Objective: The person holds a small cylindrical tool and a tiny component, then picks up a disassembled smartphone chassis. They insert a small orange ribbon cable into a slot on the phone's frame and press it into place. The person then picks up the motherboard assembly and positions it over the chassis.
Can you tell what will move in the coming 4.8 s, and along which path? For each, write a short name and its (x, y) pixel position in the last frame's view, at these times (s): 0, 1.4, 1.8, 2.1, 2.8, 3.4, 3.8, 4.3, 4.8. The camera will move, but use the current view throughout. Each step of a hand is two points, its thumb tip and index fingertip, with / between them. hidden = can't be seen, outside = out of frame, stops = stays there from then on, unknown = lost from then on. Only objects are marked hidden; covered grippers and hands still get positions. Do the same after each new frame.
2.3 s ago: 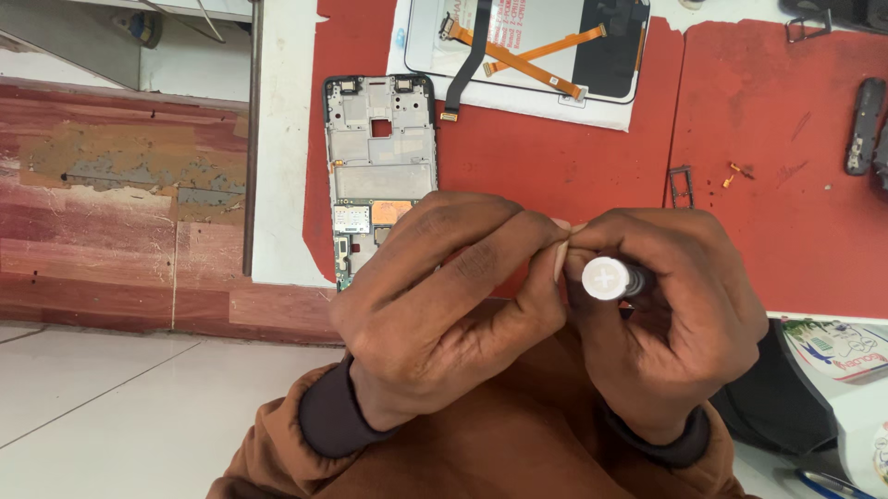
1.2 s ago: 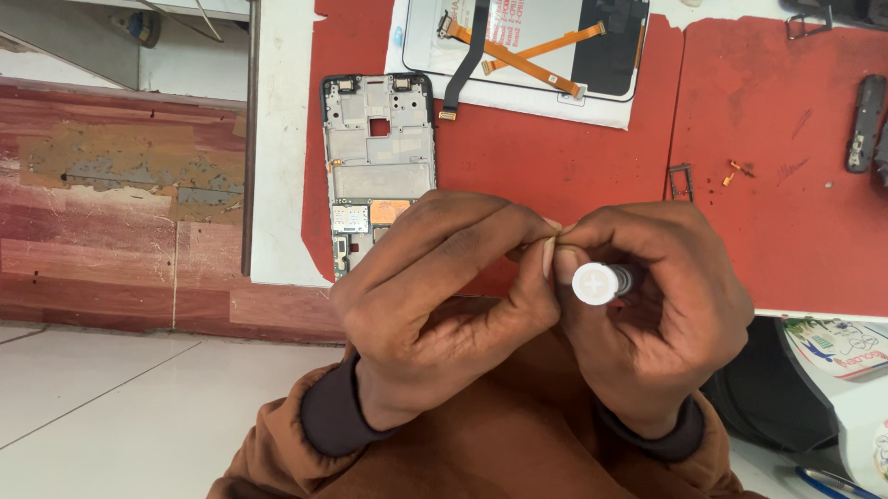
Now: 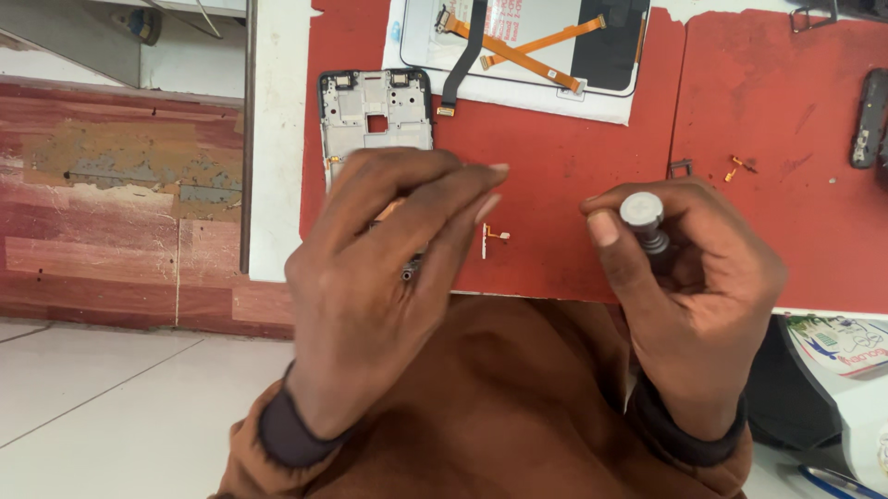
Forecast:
silver precision screwdriver: (648, 226) (612, 260) (669, 300) (649, 310) (638, 307) (643, 305) (640, 303) (643, 303) (644, 310)
tiny orange button ribbon cable: (490, 238) hidden (590, 234) (581, 235) (574, 231) (580, 231) (580, 228) (585, 230) (587, 234)
left hand: (472, 204)/(480, 176) (526, 283)/(559, 218) (558, 227)/(549, 192) (565, 239)/(559, 208) (560, 236)/(551, 210) (567, 241)/(553, 212) (557, 234)/(550, 212) (557, 249)/(558, 222) (561, 244)/(560, 215)
right hand: (603, 217)/(607, 218) (552, 260)/(558, 234) (595, 227)/(619, 228) (579, 237)/(610, 229) (573, 234)/(601, 230) (579, 237)/(603, 227) (577, 239)/(602, 223) (583, 237)/(602, 222) (584, 245)/(602, 229)

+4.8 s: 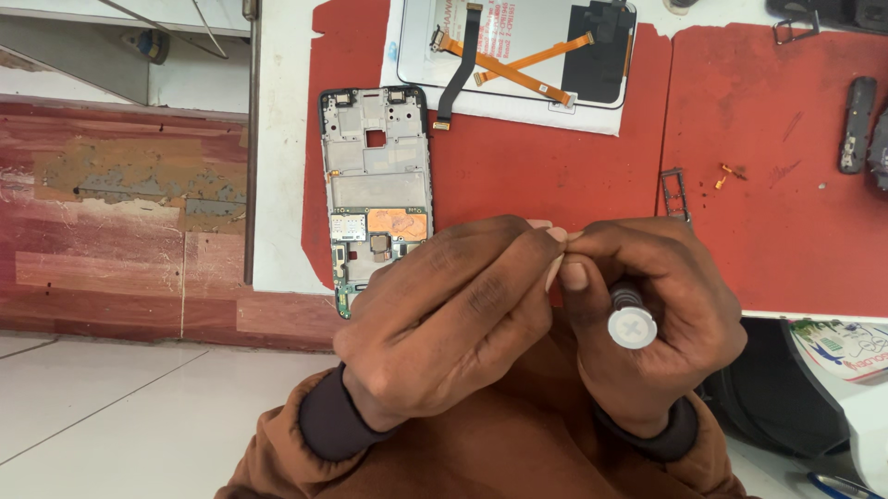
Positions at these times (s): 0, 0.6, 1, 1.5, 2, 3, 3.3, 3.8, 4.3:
silver precision screwdriver: (630, 316) (626, 320) (660, 324) (646, 291) (642, 247) (659, 257) (667, 264) (658, 278) (642, 285)
tiny orange button ribbon cable: (566, 245) (557, 243) (549, 223) (548, 244) (537, 250) (559, 248) (564, 249) (561, 251) (554, 263)
left hand: (545, 254)/(541, 227) (545, 237)/(533, 223) (545, 243)/(542, 224) (540, 231)/(526, 213) (479, 212)/(470, 194) (544, 254)/(540, 220) (548, 253)/(537, 235) (539, 260)/(534, 238) (531, 268)/(531, 245)
right hand: (570, 255)/(588, 239) (571, 251)/(580, 244) (577, 246)/(572, 234) (573, 250)/(570, 234) (581, 240)/(576, 239) (577, 251)/(592, 239) (581, 251)/(599, 238) (571, 266)/(595, 248) (564, 270)/(585, 255)

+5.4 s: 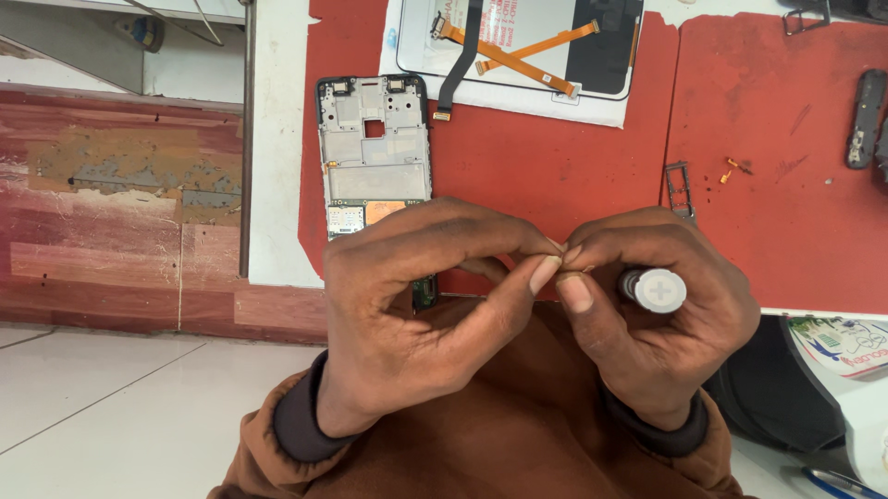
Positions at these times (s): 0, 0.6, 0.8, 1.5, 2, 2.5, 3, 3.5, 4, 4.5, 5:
silver precision screwdriver: (652, 288) (649, 291) (648, 291) (631, 303) stops
right hand: (569, 269)/(591, 255) (567, 267)/(587, 256) (568, 265)/(589, 255) (551, 280)/(573, 264) (548, 279)/(569, 263) (547, 279)/(570, 264) (551, 279)/(573, 263) stops

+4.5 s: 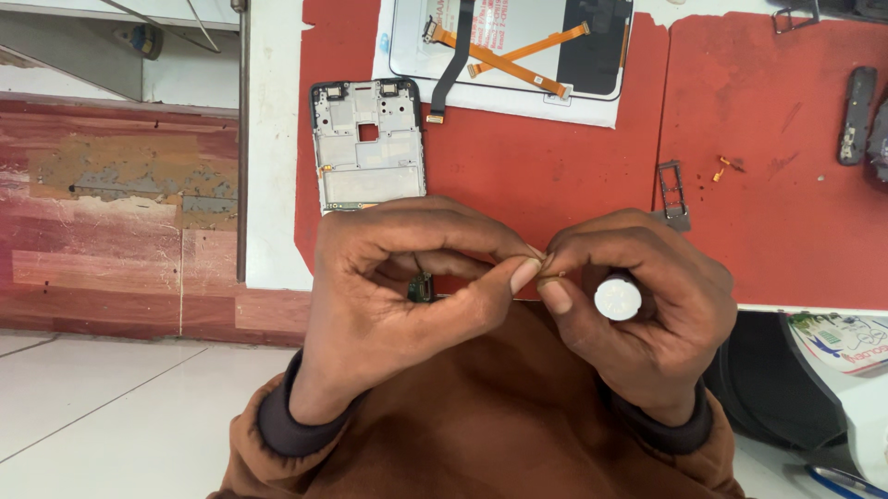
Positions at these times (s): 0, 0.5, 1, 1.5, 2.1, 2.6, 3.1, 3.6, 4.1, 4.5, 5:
silver precision screwdriver: (619, 297) (619, 297) (620, 297) (616, 300) (636, 273) (653, 267) (661, 260) (646, 261) stops
tiny orange button ribbon cable: (544, 270) (543, 271) (545, 271) (543, 273) (564, 261) (547, 247) (574, 250) stops
left hand: (515, 272)/(522, 257) (516, 274)/(520, 256) (518, 276)/(522, 258) (520, 274)/(523, 255) (533, 260)/(536, 235) (529, 257)/(525, 228) (550, 263)/(535, 244) (547, 247)/(531, 231) (543, 248)/(530, 230) stops
right hand: (547, 276)/(564, 263) (546, 278)/(563, 264) (548, 279)/(566, 262) (548, 278)/(564, 264) (570, 267)/(582, 254) (567, 266)/(585, 236) (578, 245)/(592, 241) (569, 246)/(587, 235) (568, 244)/(585, 226) (569, 245)/(587, 233) (571, 247)/(587, 234)

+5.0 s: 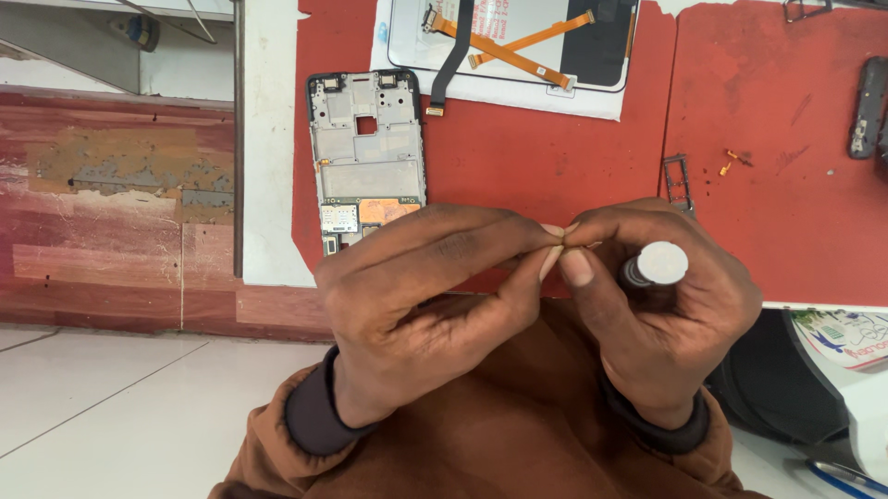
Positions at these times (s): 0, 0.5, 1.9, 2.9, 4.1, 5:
silver precision screwdriver: (652, 266) (662, 271) (658, 277) (660, 270) (683, 232) (670, 241)
tiny orange button ribbon cable: (573, 244) (583, 251) (574, 247) (575, 244) (591, 239) (577, 225)
left hand: (547, 252)/(537, 228) (547, 261)/(539, 241) (546, 260)/(535, 240) (543, 257)/(536, 241) (561, 249)/(564, 215) (554, 234)/(548, 202)
right hand: (576, 244)/(593, 231) (583, 251)/(595, 245) (574, 248)/(591, 235) (577, 247)/(593, 236) (614, 250)/(606, 236) (583, 235)/(590, 218)

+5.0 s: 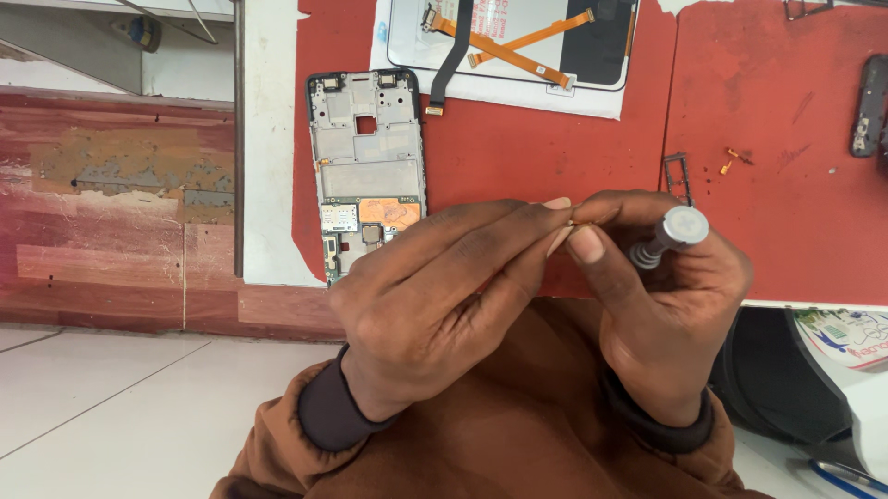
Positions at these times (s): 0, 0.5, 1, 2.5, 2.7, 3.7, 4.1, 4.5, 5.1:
left hand: (552, 232)/(546, 199) (543, 243)/(542, 219) (539, 241)/(541, 227) (544, 232)/(543, 204) stops
right hand: (582, 233)/(589, 216) (581, 241)/(588, 231) (586, 242)/(592, 234) (581, 237)/(586, 227) (583, 237)/(586, 226) (583, 236)/(587, 228) (586, 237)/(594, 227) (594, 233)/(591, 227) (593, 234)/(586, 229)

